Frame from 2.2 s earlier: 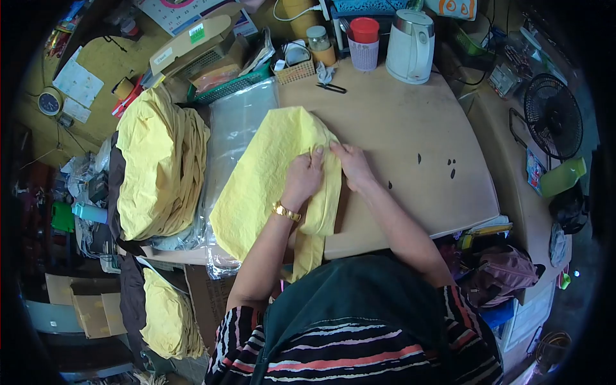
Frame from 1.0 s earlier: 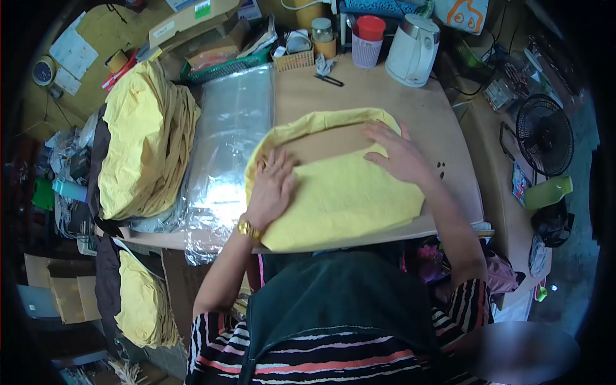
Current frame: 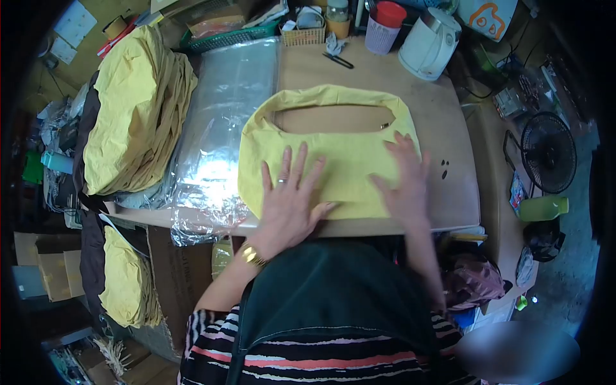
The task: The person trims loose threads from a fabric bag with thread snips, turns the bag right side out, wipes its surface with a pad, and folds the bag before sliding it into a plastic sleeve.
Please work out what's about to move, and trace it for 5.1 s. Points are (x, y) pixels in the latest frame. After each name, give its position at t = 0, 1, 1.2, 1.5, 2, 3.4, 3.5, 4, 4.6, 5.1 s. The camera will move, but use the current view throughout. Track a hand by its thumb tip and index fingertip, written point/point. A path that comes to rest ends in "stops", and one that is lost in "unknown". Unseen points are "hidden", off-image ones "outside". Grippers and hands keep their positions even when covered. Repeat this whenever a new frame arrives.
small grey wiping cloth: (335, 44) (335, 44) (335, 44) (332, 43) (342, 78) (327, 132) (329, 132) (329, 136) (326, 135) (334, 135)
left hand: (330, 205)/(320, 159) (309, 159)/(288, 125) (344, 188)/(340, 152) (342, 198)/(335, 157) (347, 193)/(332, 150) unknown
right hand: (372, 180)/(385, 152) (364, 158)/(374, 129) (355, 63)/(352, 61) (331, 49)/(334, 45) (344, 68)/(344, 72) (334, 139)/(328, 136) (335, 134)/(330, 130) (337, 144)/(332, 140) (336, 149)/(325, 143) (342, 146)/(338, 141)

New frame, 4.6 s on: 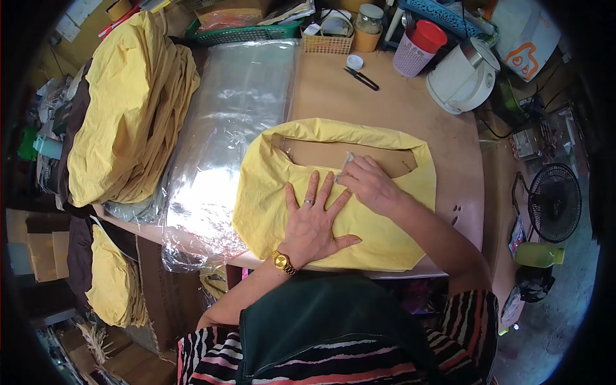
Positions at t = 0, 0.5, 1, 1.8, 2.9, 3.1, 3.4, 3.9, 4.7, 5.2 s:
yellow fabric shoulder bag: (334, 200) (334, 200) (334, 200) (334, 200) (337, 209) (337, 209) (336, 210) (336, 208) (354, 193) (351, 193)
small grey wiping cloth: (343, 171) (352, 173) (343, 170) (360, 177) (340, 189) (341, 189) (351, 190) (374, 165) (322, 68) (322, 68)
right hand: (351, 189)/(340, 180) (358, 185)/(355, 180) (350, 184)/(345, 178) (367, 183)/(364, 179) (356, 185)/(349, 188) (356, 186)/(350, 188) (365, 188)/(358, 189) (389, 168)/(384, 165) (390, 194)/(407, 163) (392, 214)/(408, 184)

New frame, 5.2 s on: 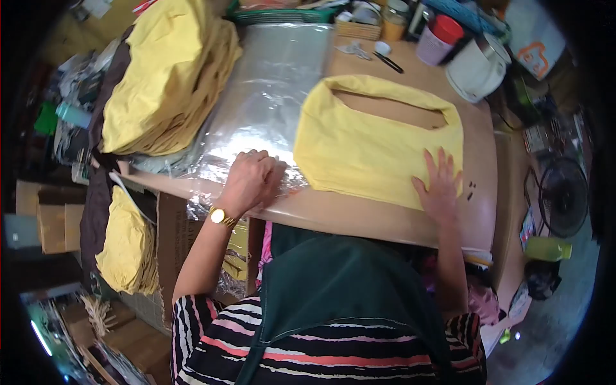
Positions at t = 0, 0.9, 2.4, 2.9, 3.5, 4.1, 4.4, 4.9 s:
clear plastic sleeve: hidden hidden hidden hidden hidden (255, 115) (256, 125) (114, 305)
left hand: (270, 175)/(269, 173) (241, 154)/(234, 120) (236, 130)/(231, 133) (227, 127)/(227, 121) (219, 149)/(211, 133) (220, 168)/(213, 154) (225, 191)/(232, 186) (73, 362)/(72, 362)
right hand: (414, 180)/(429, 153) (259, 175)/(249, 157) (350, 154)/(364, 130) (238, 167)/(235, 139) (235, 164)/(226, 137) (218, 175)/(215, 161) (225, 173)/(224, 163) (212, 177)/(216, 162)

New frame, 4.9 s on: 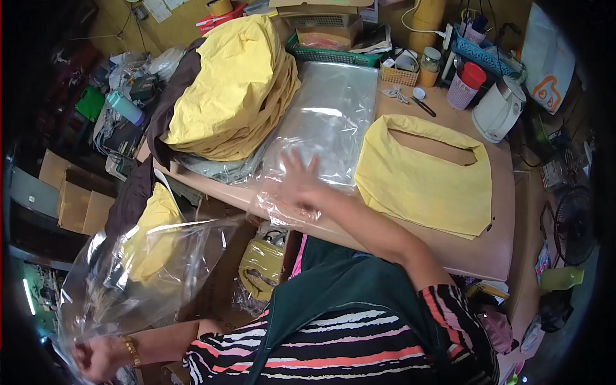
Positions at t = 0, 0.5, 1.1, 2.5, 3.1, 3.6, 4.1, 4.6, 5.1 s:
clear plastic sleeve: (144, 279) (303, 195) (404, 211) (380, 198) (381, 197) (349, 179) (354, 204) (367, 204) (388, 200)
left hand: (73, 317)/(71, 317) (389, 214)/(392, 175) (400, 200)/(400, 189) (375, 165)/(374, 175) (382, 181)/(375, 187) (326, 138)/(327, 150) (338, 137)/(335, 154) (319, 123)/(317, 139) (302, 120)/(300, 134)
right hand: (270, 186)/(273, 175) (390, 193)/(387, 192) (418, 179)/(427, 160) (382, 183)/(383, 186) (394, 171)/(398, 174) (398, 186)/(408, 179) (382, 239)/(381, 226) (450, 261)/(431, 244) (473, 257)/(460, 246)

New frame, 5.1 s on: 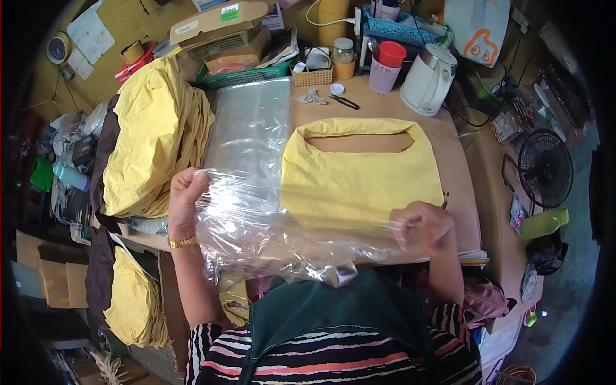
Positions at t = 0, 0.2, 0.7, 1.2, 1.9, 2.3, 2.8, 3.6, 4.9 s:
yellow fabric shoulder bag: (363, 176) (363, 176) (363, 176) (363, 176) (363, 176) (363, 176) (363, 176) (363, 176) (388, 199)
clear plastic sleeve: (303, 229) (317, 232) (335, 225) (296, 226) (315, 224) (328, 216) (325, 219) (363, 104) (441, 146)
left hand: (204, 169)/(207, 182) (231, 201)/(227, 207) (262, 229)/(259, 234) (211, 179)/(227, 178) (256, 207)/(258, 215) (274, 234)/(262, 236) (245, 249)/(249, 241) (338, 199)/(328, 175) (358, 232)/(351, 198)
right hand: (420, 259)/(404, 248) (422, 209)/(408, 204) (431, 170)/(428, 178) (409, 182)/(398, 194) (413, 180)/(395, 188) (434, 180)/(420, 172) (457, 210)/(432, 206) (328, 205)/(328, 182) (389, 190)/(383, 181)

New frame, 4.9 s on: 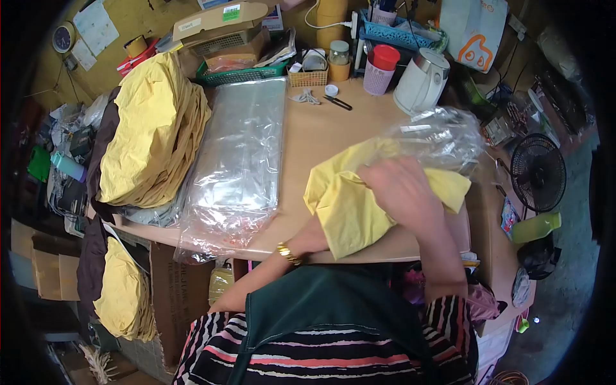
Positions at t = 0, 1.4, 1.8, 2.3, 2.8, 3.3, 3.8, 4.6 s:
yellow fabric shoulder bag: (375, 195) (354, 170) (363, 142) (365, 181) (350, 199) (341, 189) (377, 183) (371, 204)
clear plastic sleeve: (428, 144) (320, 120) (341, 150) (340, 189) (344, 189) (362, 195) (379, 186) (367, 196)
left hand: (345, 226)/(339, 193) (302, 151)/(339, 112) (364, 258)/(395, 199) (364, 275)/(411, 256) (400, 136)/(387, 123) (465, 207)/(460, 205) (342, 213)/(319, 173) (300, 211)/(311, 210)
right hand: (374, 184)/(369, 175) (356, 163)/(363, 158) (361, 127)/(364, 118) (324, 167)/(335, 138) (307, 194)/(316, 154) (313, 171)/(326, 137) (329, 186)/(331, 157) (326, 201)/(314, 181)

